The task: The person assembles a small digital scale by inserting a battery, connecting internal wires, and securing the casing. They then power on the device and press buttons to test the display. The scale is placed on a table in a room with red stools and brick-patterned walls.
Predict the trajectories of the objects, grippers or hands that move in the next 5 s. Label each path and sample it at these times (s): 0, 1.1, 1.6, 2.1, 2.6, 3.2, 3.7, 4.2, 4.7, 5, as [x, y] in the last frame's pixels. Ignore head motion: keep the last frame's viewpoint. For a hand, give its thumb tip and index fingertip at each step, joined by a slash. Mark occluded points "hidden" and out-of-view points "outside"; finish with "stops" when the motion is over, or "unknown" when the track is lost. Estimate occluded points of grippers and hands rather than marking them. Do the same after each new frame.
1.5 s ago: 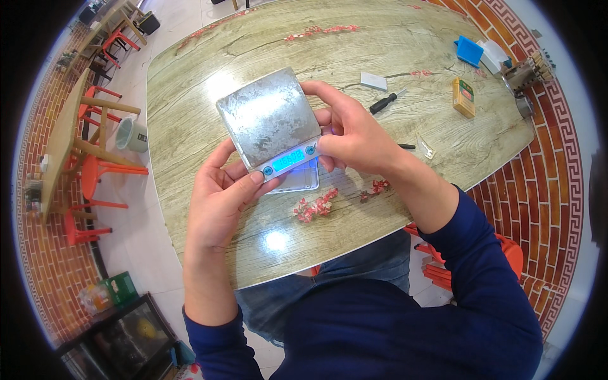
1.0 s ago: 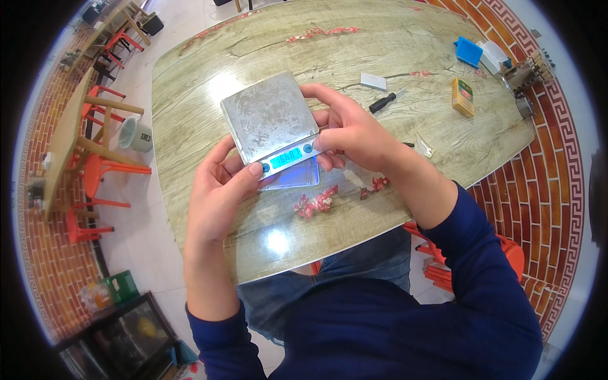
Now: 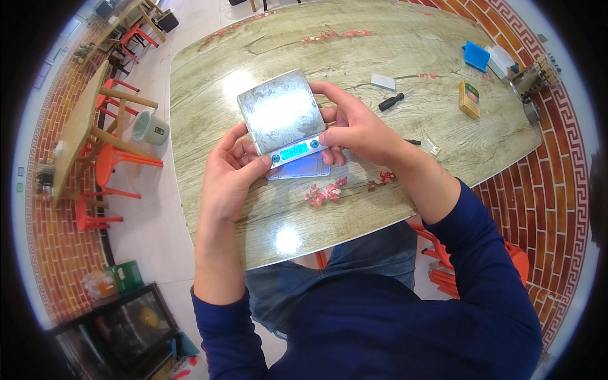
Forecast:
silver digital scale body: [282, 117] [284, 116] [284, 113] [283, 115] [286, 126] [265, 170] [284, 171] [292, 184] stops
plastic scale back cover: [299, 165] [299, 165] [299, 165] [299, 165] [299, 165] [298, 159] [309, 140] stops
left hand: [270, 159]/[258, 125] [266, 162]/[262, 126] [265, 157]/[262, 125] [268, 158]/[263, 128] [240, 130]/[256, 125] [215, 156]/[228, 151] [238, 149]/[249, 146] [248, 161]/[260, 160] stops
right hand: [321, 140]/[301, 92] [320, 113]/[300, 95] [322, 112]/[303, 94] [322, 114]/[300, 97] [325, 117]/[299, 106] [311, 132]/[298, 128] [298, 228]/[288, 217] [307, 249]/[289, 230] [306, 253]/[287, 234] [309, 260]/[287, 234]

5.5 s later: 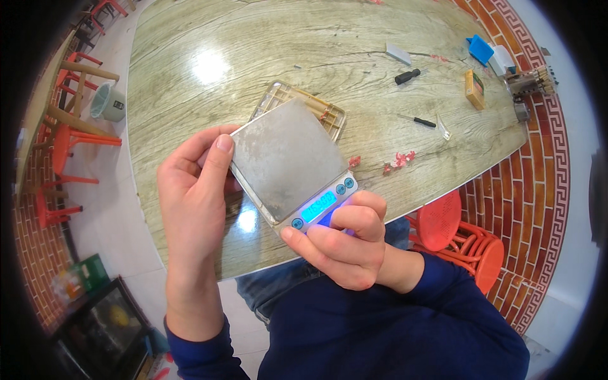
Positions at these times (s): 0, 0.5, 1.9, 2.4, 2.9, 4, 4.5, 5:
silver digital scale body: [292, 163] [291, 163] [291, 163] [291, 163] [286, 158] [283, 152] [282, 154] [278, 155]
left hand: [224, 135]/[241, 129] [227, 134]/[242, 129] [219, 137]/[237, 129] [221, 135]/[239, 126] [211, 132]/[229, 123] [215, 125]/[232, 116] [212, 125]/[230, 116] [207, 128]/[224, 118]
right hand: [313, 262]/[286, 232] [313, 258]/[293, 235] [306, 261]/[284, 236] [301, 247]/[289, 238] [303, 256]/[291, 242] [352, 159]/[346, 158] [344, 171]/[341, 167] [344, 174]/[337, 170]

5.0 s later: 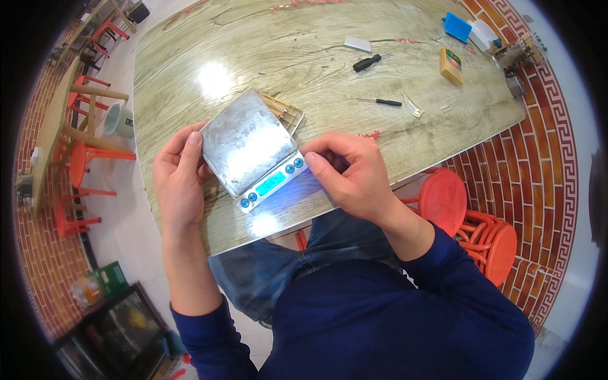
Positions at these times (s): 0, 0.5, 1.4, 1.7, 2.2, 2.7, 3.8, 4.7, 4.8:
silver digital scale body: [251, 148] [256, 143] [258, 150] [259, 151] [259, 147] [252, 147] [244, 138] stops
left hand: [195, 132]/[209, 123] [198, 128]/[212, 123] [210, 131]/[223, 128] [209, 131]/[222, 127] [204, 130]/[218, 123] [194, 127]/[209, 119] [224, 189]/[225, 182] [236, 190]/[232, 184] [236, 189]/[232, 184]
right hand: [306, 158]/[302, 155] [286, 207]/[276, 196] [284, 226]/[259, 206] [281, 224]/[258, 207] [282, 167]/[282, 134] [274, 131]/[266, 123] [274, 127]/[261, 115] [272, 131]/[255, 112] [271, 132]/[255, 112]

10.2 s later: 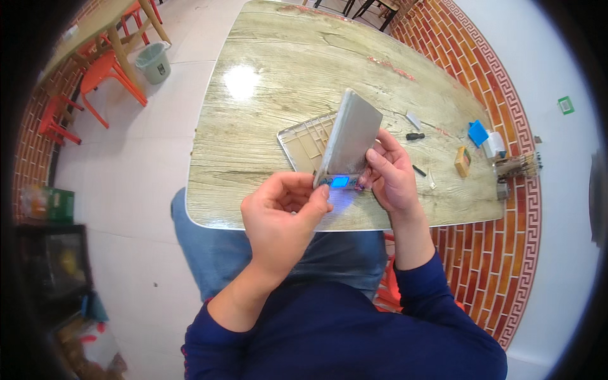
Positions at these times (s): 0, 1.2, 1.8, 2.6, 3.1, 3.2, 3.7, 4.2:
silver digital scale body: [348, 141] [391, 157] [393, 155] [412, 132] [414, 147] [412, 151] [410, 144] [407, 132]
left hand: [324, 187]/[316, 184] [347, 194]/[334, 181] [359, 188]/[345, 178] [388, 171]/[375, 146] [389, 181]/[382, 171] [389, 184]/[382, 173] [382, 176]/[377, 165] [380, 164]/[374, 150]
right hand: [369, 151]/[362, 126] [388, 162]/[382, 143] [392, 162]/[386, 142] [405, 152]/[393, 142] [425, 156]/[392, 140] [426, 158]/[391, 139] [413, 148]/[390, 139] [403, 156]/[390, 141]

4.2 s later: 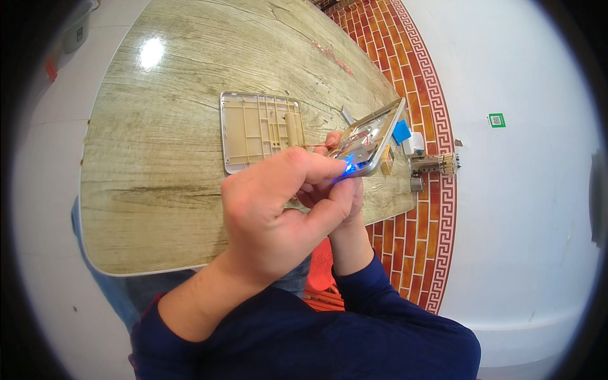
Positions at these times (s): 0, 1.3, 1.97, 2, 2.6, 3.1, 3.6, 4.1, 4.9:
silver digital scale body: [367, 141] [312, 135] [294, 130] [294, 130] [289, 128] [285, 129] [280, 129] [281, 128] [271, 128]
left hand: [340, 180]/[340, 166] [273, 161]/[273, 163] [241, 139]/[242, 150] [240, 139]/[242, 150] [231, 135]/[239, 145] [229, 136]/[227, 143] [227, 135]/[224, 144] [221, 138]/[223, 144] [212, 140]/[214, 155]
right hand: [348, 162]/[333, 143] [317, 158]/[303, 126] [311, 155]/[295, 132] [311, 156]/[297, 135] [308, 155]/[293, 127] [306, 155]/[297, 137] [302, 156]/[291, 128] [304, 155]/[295, 140] [296, 154]/[286, 133]

